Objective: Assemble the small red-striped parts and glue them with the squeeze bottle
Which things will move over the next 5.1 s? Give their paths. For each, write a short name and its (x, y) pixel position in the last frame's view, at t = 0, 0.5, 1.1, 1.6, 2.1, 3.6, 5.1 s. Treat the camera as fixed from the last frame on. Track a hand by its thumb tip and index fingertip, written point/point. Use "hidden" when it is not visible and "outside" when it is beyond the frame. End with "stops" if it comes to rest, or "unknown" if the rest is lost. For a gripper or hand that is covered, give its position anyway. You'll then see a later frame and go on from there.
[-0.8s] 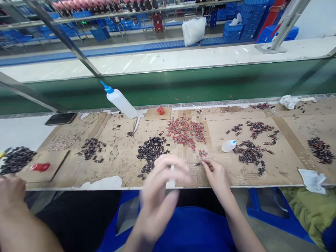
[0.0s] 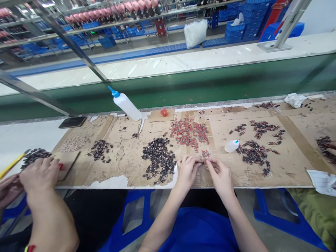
small squeeze bottle with blue tip: (232, 146) (232, 146) (232, 146) (232, 146) (232, 146) (227, 157) (219, 158)
left hand: (198, 164)/(202, 163) (202, 165)/(206, 163) (201, 167)/(204, 166) (207, 166)/(211, 165) (170, 151)/(178, 148) (198, 160)/(201, 159) (199, 163)/(199, 158)
right hand: (206, 161)/(205, 162) (206, 164)/(205, 164) (206, 168)/(202, 166) (209, 167)/(209, 164) (241, 151)/(251, 143) (226, 153)/(228, 157) (216, 155)/(219, 160)

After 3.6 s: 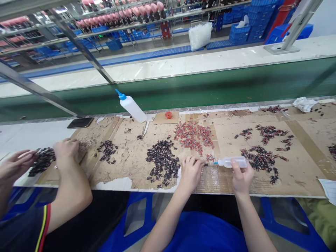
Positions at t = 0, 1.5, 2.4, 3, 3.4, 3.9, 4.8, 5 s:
small squeeze bottle with blue tip: (232, 162) (224, 164) (230, 153) stops
small black part: (206, 165) (205, 165) (210, 163) (213, 161) (204, 162) (206, 164) (208, 166) (209, 166)
left hand: (201, 164)/(205, 164) (202, 167)/(203, 163) (209, 161)/(211, 161) (211, 164)/(215, 165) (201, 165)/(204, 162) (203, 164)/(208, 164) (206, 168)/(209, 167) (206, 168)/(210, 167)
right hand: (231, 159)/(234, 163) (221, 160)/(223, 165) (223, 155)/(237, 150) (216, 165)/(216, 163) (221, 163)/(217, 161) (213, 166)/(211, 160) (211, 168)/(210, 162) (211, 169)/(209, 165)

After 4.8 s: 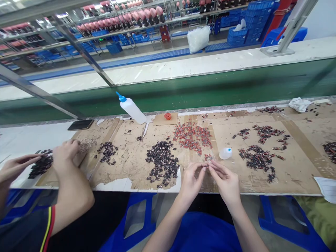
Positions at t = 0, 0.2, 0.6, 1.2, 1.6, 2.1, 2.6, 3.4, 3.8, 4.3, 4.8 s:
small squeeze bottle with blue tip: (225, 153) (225, 153) (225, 153) (225, 153) (225, 153) (225, 153) (233, 155) (224, 164) (224, 163) (225, 162) hidden
left hand: (204, 168)/(208, 167) (205, 168)/(208, 167) (205, 169)/(208, 167) (205, 170)/(208, 169) (206, 172)/(208, 170) (184, 166)/(187, 165) (190, 164)/(194, 165) (203, 169)/(204, 163) (202, 169)/(204, 164) (203, 169)/(204, 165) (207, 163)/(207, 162)
right hand: (209, 168)/(208, 162) (209, 169)/(208, 165) (210, 171)/(207, 168) (211, 171)/(206, 169) (209, 172)/(207, 169) (242, 162)/(249, 154) (225, 159)/(233, 158) (221, 160)/(223, 164) (222, 160)/(223, 164) (225, 159)/(225, 163) unknown

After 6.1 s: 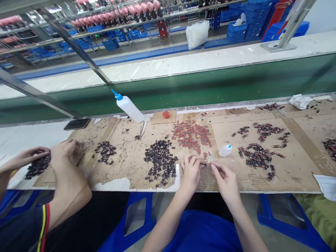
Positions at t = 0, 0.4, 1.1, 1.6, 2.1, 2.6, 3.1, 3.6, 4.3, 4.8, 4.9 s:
small squeeze bottle with blue tip: (225, 150) (225, 150) (225, 150) (225, 150) (225, 150) (225, 150) (225, 150) (225, 150) (231, 159) (221, 164) (220, 164)
small black part: (206, 164) (207, 165) (209, 166) (210, 165) (210, 165) (211, 167) (213, 169) hidden hidden hidden hidden
small red-striped part: (210, 164) (209, 165) (211, 166) (211, 165) (212, 165) (213, 167) (215, 169) hidden hidden hidden hidden
left hand: (201, 165)/(205, 164) (203, 167)/(207, 164) (206, 167)/(209, 167) (210, 167)/(211, 167) (210, 168)/(212, 168) (210, 171)/(212, 171) (213, 171)/(215, 171) (171, 147)/(177, 147) (200, 168)/(203, 163) stops
right hand: (212, 166)/(209, 165) (209, 166)/(207, 166) (212, 166)/(209, 164) (212, 169)/(209, 163) (213, 169)/(209, 164) (214, 171)/(212, 165) (217, 172)/(216, 169) (223, 155)/(232, 146) (229, 162)/(230, 158) (218, 161)/(220, 167) (217, 162)/(219, 167)

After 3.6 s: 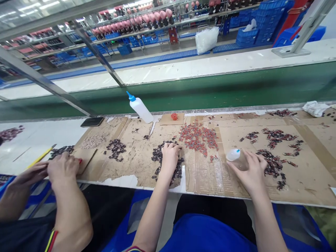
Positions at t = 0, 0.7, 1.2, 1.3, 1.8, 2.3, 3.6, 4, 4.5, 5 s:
small squeeze bottle with blue tip: (233, 155) (239, 164) (228, 169) (227, 169) (228, 169) (229, 168) (235, 157) stops
small black part: hidden (207, 169) (208, 170) (208, 170) (208, 170) (208, 170) (212, 170) (209, 170) (212, 172) (213, 173)
left hand: (178, 149)/(183, 150) (205, 172)/(208, 167) (205, 171)/(207, 168) (205, 171)/(207, 168) (205, 171)/(207, 169) (205, 171)/(207, 169) (209, 171)/(210, 168) (204, 171)/(208, 171) (209, 173)/(213, 173) (211, 175)/(214, 175)
right hand: (229, 160)/(239, 151) (237, 167)/(237, 163) (224, 166)/(227, 172) (224, 166)/(226, 172) (225, 165)/(226, 171) (228, 165)/(229, 170) (217, 171)/(215, 171) (213, 171)/(214, 174) (213, 174)/(214, 175) (215, 174)/(216, 175)

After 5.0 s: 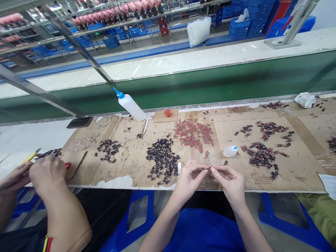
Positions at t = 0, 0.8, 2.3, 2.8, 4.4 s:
small squeeze bottle with blue tip: (230, 151) (230, 151) (240, 156) (225, 164) (228, 152)
left hand: (207, 170)/(210, 170) (206, 170)/(209, 170) (203, 167)/(206, 170) (202, 168)/(204, 165) (207, 158)/(207, 156)
right hand: (211, 169)/(212, 170) (212, 170)/(212, 164) (230, 159)/(241, 157) (222, 159)/(224, 163) (221, 153)/(235, 151)

